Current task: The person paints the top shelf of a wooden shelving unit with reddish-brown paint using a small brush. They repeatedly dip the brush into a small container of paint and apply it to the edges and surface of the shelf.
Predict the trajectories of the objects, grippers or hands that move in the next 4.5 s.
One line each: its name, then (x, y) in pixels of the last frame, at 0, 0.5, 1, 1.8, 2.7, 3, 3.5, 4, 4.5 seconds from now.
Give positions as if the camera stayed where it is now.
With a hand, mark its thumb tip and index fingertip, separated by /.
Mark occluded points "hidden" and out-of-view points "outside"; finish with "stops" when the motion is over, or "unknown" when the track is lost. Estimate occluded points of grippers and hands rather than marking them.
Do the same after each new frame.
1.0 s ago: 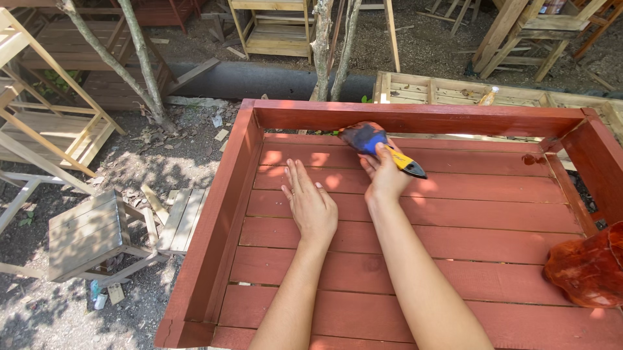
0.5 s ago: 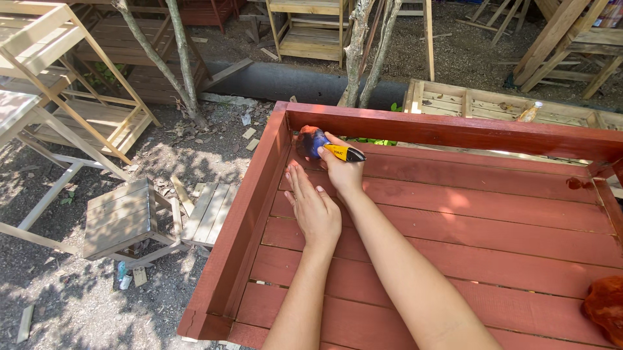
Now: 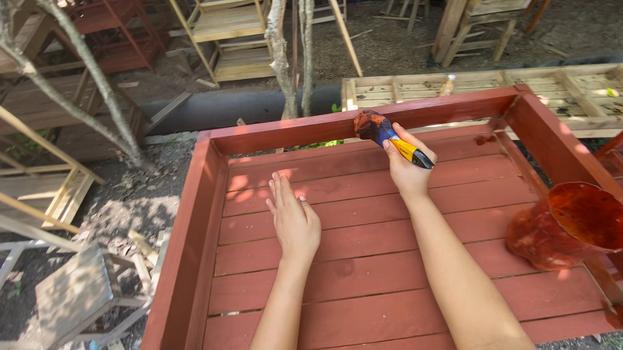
paintbrush with blue and yellow handle: (393, 140) (494, 155) (458, 148) (465, 159) (466, 148) (403, 154) (373, 153) (467, 150) (390, 153)
left hand: (301, 199)/(281, 175) (397, 188)/(387, 161) (407, 191)/(397, 161) (400, 190)/(386, 162) (400, 188)/(385, 161) (360, 182)/(340, 155) (331, 189)/(312, 163) (362, 186)/(347, 158) (318, 198)/(299, 172)
right hand: (385, 141)/(394, 124) (484, 150)/(507, 142) (450, 144)/(472, 134) (466, 155)/(469, 146) (458, 145)/(475, 134) (393, 153)/(406, 137) (366, 156)/(373, 141) (464, 149)/(480, 140) (379, 152)/(395, 141)

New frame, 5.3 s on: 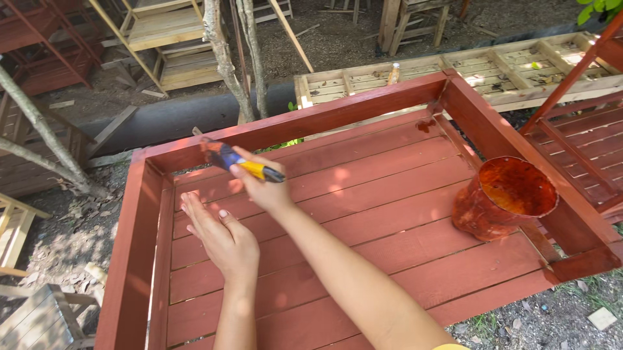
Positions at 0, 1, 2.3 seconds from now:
paintbrush with blue and yellow handle: (241, 162) (436, 121) (207, 172)
left hand: (224, 215)/(191, 195) (359, 177)/(345, 151) (200, 243)/(167, 229)
right hand: (233, 168)/(235, 148) (427, 121)/(446, 110) (197, 178)/(208, 158)

